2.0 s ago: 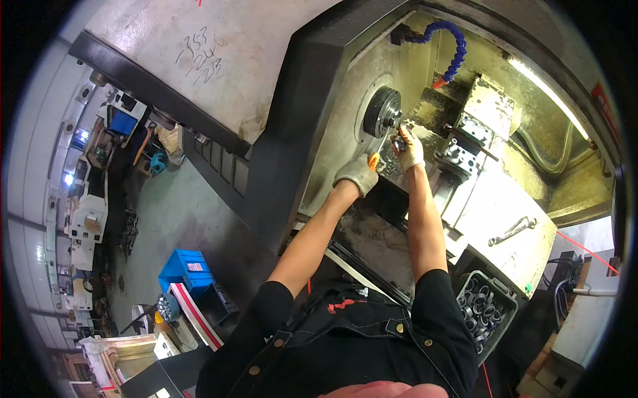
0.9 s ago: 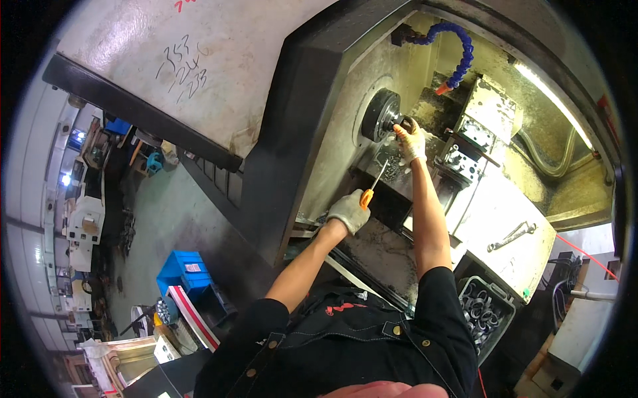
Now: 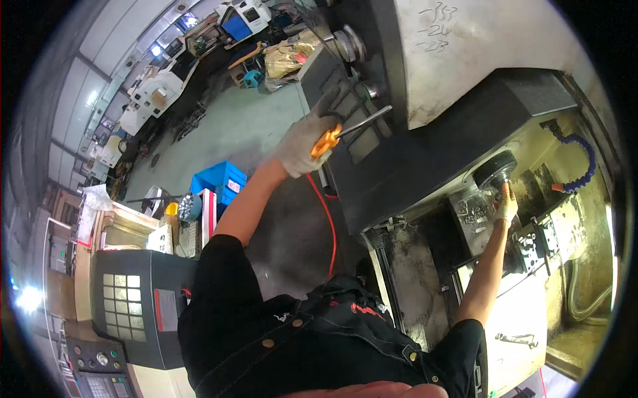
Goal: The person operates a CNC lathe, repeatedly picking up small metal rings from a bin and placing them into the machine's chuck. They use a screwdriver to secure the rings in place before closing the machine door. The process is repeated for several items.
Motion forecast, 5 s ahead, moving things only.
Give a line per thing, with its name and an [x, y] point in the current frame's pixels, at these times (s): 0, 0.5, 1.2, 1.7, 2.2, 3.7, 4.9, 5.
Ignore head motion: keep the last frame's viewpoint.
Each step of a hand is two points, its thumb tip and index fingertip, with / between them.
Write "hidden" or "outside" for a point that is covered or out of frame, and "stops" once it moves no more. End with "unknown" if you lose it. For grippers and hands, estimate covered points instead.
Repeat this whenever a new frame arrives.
orange-handled screwdriver: [337, 135] [347, 126] [389, 134] [324, 172] [300, 249] [235, 256] [198, 264] [197, 266]
small metal ring: [503, 180] [505, 187] [496, 196] [496, 196] hidden hidden hidden hidden
small metal ring: hidden hidden [398, 238] [372, 249] [385, 338] [237, 198] [183, 238] [177, 240]
dark sliding lathe door with grid window: [379, 149] [379, 149] [379, 149] [373, 175] [368, 234] hidden hidden hidden
left hand: [333, 145]/[338, 118] [353, 133]/[357, 115] [386, 148]/[385, 128] [331, 197]/[337, 173] [306, 264]/[304, 250] [236, 265]/[237, 259] [201, 268]/[198, 265] [199, 271]/[197, 268]
right hand: [507, 180]/[504, 182] [500, 186]/[499, 188] [393, 244]/[395, 225] [361, 255]/[365, 246] [394, 334]/[393, 331] [235, 200]/[235, 192] [182, 229]/[182, 238] [176, 231]/[176, 240]

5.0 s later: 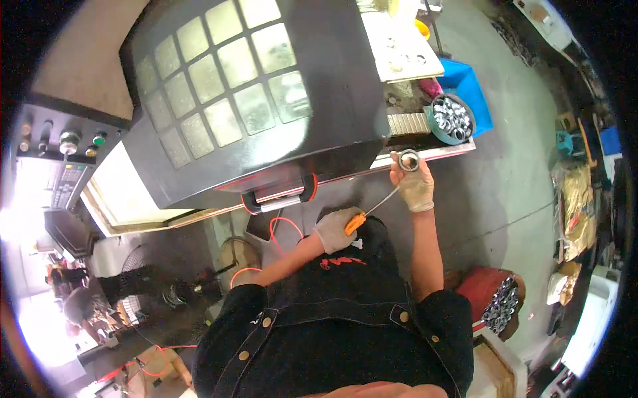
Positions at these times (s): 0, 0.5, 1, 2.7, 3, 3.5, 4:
orange-handled screwdriver: [362, 217] [338, 203] [364, 191] [279, 139] [268, 76] [253, 111] [253, 123]
small metal ring: [409, 160] [407, 108] [378, 105] [320, 162] [329, 144] [268, 81] [246, 68]
gray sliding lathe door with grid window: [244, 104] [244, 104] [250, 87] [141, 173] stops
left hand: [354, 230]/[359, 215] [339, 216]/[338, 200] [366, 204]/[362, 189] [281, 152]/[278, 148] [271, 86]/[269, 87] [260, 119]/[254, 116] [259, 132]/[253, 130]
right hand: [426, 159]/[408, 158] [410, 111]/[400, 103] [381, 108]/[369, 108] [320, 158]/[318, 161] [330, 142]/[329, 144] [265, 85]/[261, 89] [235, 62]/[244, 56]

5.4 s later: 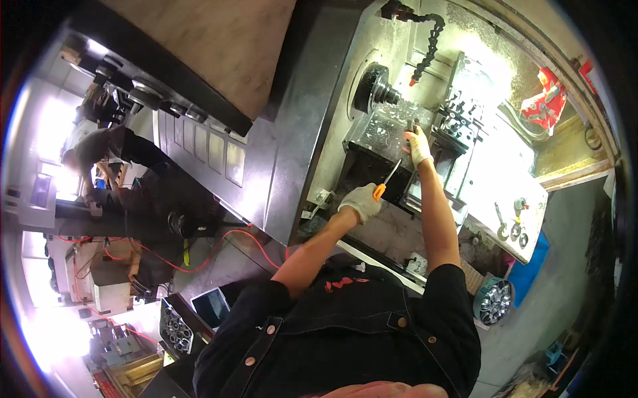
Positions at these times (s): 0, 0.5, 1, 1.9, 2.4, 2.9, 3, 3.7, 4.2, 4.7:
orange-handled screwdriver: [382, 187] [379, 176] [376, 152] [378, 174] [360, 222] [213, 172] [217, 155] [210, 151] [237, 152] [223, 174]
small metal ring: [411, 127] [408, 130] [408, 107] [409, 98] [392, 98] [392, 94] [400, 96] [398, 98] [398, 98] hidden
small metal ring: [408, 145] [408, 145] [401, 122] [406, 115] hidden hidden hidden hidden [305, 233] [306, 250]
gray sliding lathe door with grid window: [227, 161] [227, 161] [227, 161] [227, 161] [227, 161] [227, 161] [227, 161] [227, 161] [205, 175] [201, 190]
left hand: [381, 198]/[372, 194] [376, 190]/[372, 183] [371, 168]/[367, 160] [377, 188]/[370, 174] [358, 236]/[360, 219] [205, 178]/[205, 163] [211, 164]/[211, 149] [211, 158]/[211, 143] [236, 165]/[231, 144] [242, 200]/[233, 172]
right hand: [406, 131]/[407, 124] [414, 124]/[410, 124] [406, 104]/[406, 102] [399, 106]/[407, 92] [393, 95]/[393, 95] [401, 92]/[398, 96] [405, 93]/[403, 97] [394, 108]/[402, 106] [303, 243]/[306, 216] [306, 236]/[314, 223]

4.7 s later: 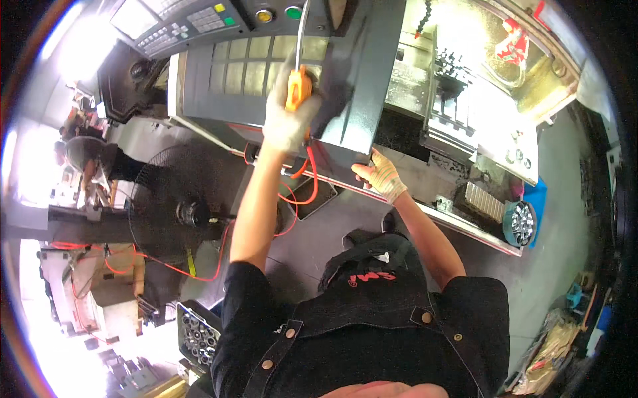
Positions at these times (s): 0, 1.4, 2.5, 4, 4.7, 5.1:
orange-handled screwdriver: [298, 76] [337, 113] [414, 153] [454, 276] [405, 328] [333, 345]
small metal ring: [363, 171] [420, 187] hidden hidden hidden hidden
gray sliding lathe door with grid window: [279, 85] [448, 92] outside stops
left hand: [317, 98]/[308, 74] [347, 134]/[348, 106] [411, 166]/[417, 144] [447, 283]/[460, 277] [400, 323]/[405, 330] [329, 336]/[331, 344]
right hand: [354, 166]/[357, 156] [419, 192]/[415, 181] [503, 245]/[507, 243] [470, 240]/[473, 231] [379, 388]/[369, 379] [300, 380]/[307, 373]

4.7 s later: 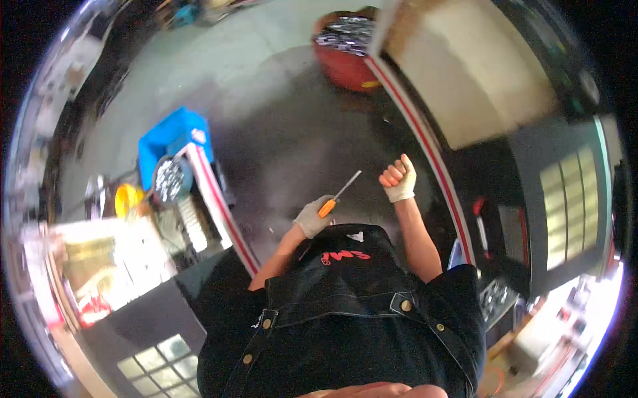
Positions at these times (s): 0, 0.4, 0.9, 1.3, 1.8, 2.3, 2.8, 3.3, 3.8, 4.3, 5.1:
orange-handled screwdriver: [333, 202] [406, 236] [436, 268] [435, 267] [443, 266] [399, 253] [424, 269] [437, 275] [443, 284] [449, 272] [441, 223]
dark sliding lathe door with grid window: [548, 204] [548, 204] [548, 204] [548, 204] [548, 204] [548, 204] [548, 204] [548, 204] [548, 204] [548, 204] [548, 179]
small metal ring: hidden hidden [478, 300] [468, 291] [489, 288] [435, 225] [441, 241] [457, 269] [461, 279] [502, 292] hidden
left hand: [333, 214]/[335, 199] [401, 249]/[408, 238] [429, 279]/[437, 268] [427, 276]/[436, 264] [436, 274]/[445, 263] [393, 264]/[395, 256] [417, 277]/[416, 270] [429, 283]/[429, 275] [440, 287]/[435, 281] [440, 279]/[441, 271] [432, 230]/[441, 222]
right hand: [406, 153]/[406, 175] [462, 229]/[450, 227] [482, 298]/[482, 297] [468, 288]/[470, 289] [497, 290]/[489, 282] [441, 214]/[435, 214] [447, 232]/[442, 231] [466, 264]/[461, 261] [470, 275]/[466, 274] [504, 293]/[509, 288] [520, 261]/[521, 254]

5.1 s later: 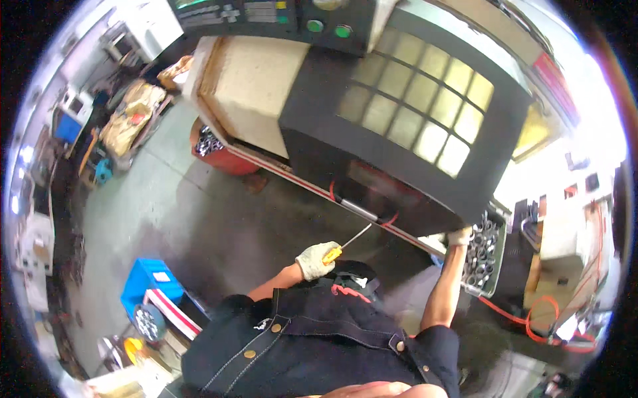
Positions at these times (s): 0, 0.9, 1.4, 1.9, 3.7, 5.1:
orange-handled screwdriver: [338, 251] [397, 181] [418, 114] [414, 94] [421, 74] [363, 149]
dark sliding lathe door with grid window: [404, 124] [314, 91] stops
small metal ring: hidden hidden [404, 195] [421, 199] [424, 197] [398, 205]
air blow gun with red hose: hidden [337, 166] [337, 166] hidden [410, 91] [337, 166]
left hand: [333, 263]/[338, 250] [397, 193]/[394, 182] [416, 122]/[412, 121] [415, 101]/[408, 100] [421, 81]/[417, 77] [364, 161]/[359, 156]
right hand: [462, 211]/[461, 203] [384, 185]/[380, 188] [405, 196]/[399, 192] [421, 202]/[417, 195] [423, 196]/[419, 194] [400, 196]/[397, 199]

